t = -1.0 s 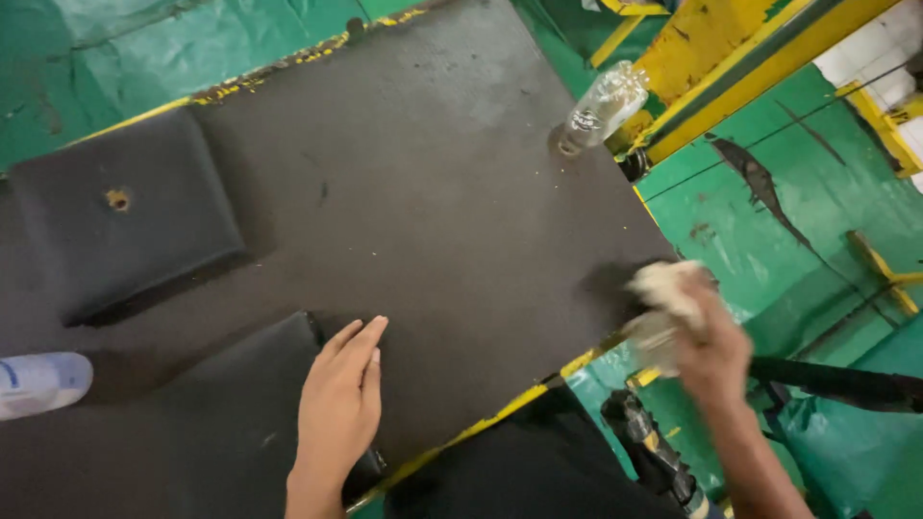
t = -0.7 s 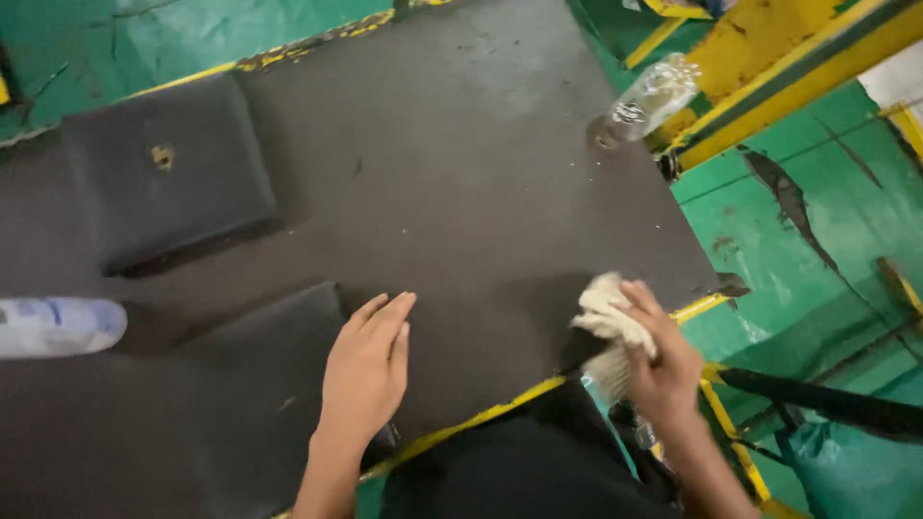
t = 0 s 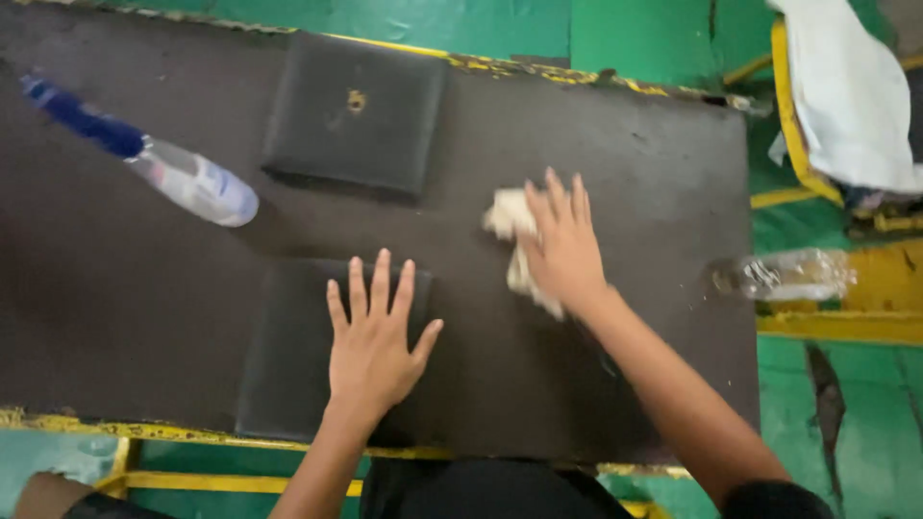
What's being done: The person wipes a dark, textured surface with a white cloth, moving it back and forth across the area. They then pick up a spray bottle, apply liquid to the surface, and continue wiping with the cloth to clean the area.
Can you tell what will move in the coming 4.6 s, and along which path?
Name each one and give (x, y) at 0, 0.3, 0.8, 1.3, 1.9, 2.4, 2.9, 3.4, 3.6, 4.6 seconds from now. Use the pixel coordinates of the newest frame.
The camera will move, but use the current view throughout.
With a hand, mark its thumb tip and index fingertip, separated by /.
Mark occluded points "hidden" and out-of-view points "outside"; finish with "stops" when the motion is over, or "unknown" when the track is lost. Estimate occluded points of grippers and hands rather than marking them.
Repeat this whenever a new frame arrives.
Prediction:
white cloth: (519, 242) (482, 155) (301, 320) (326, 80) (234, 317) (260, 463) (82, 306) (72, 283) (74, 284) (63, 271)
spray bottle with blue trigger head: (162, 164) (162, 164) (162, 164) (37, 186) (45, 229) outside outside outside outside outside
left hand: (436, 324)/(403, 264) (410, 332)/(386, 271) (181, 234)/(56, 156) (70, 220)/(39, 192) (65, 264)/outside outside outside outside outside outside
right hand: (522, 234)/(531, 187) (481, 147)/(491, 111) (285, 375)/(270, 313) (318, 64)/(316, 13) (226, 334)/(227, 288) (275, 463)/(283, 448) (103, 348)/(92, 291) (67, 314)/(73, 278) (71, 317)/(80, 290) (42, 298)/(89, 279)

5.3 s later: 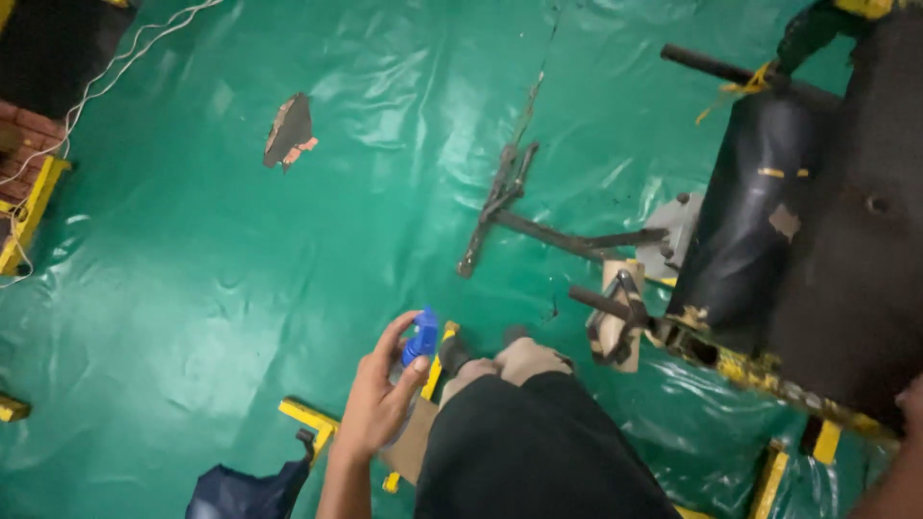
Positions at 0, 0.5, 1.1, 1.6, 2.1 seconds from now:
white cloth: hidden hidden (788, 400) (792, 399) (803, 413)
spray bottle with blue trigger head: (412, 355) (441, 338) (407, 307) (482, 342) (541, 316)
left hand: (425, 359)/(418, 316) (449, 352)/(442, 303) (416, 325)/(423, 282) (486, 359)/(496, 315) (539, 330)/(564, 296)

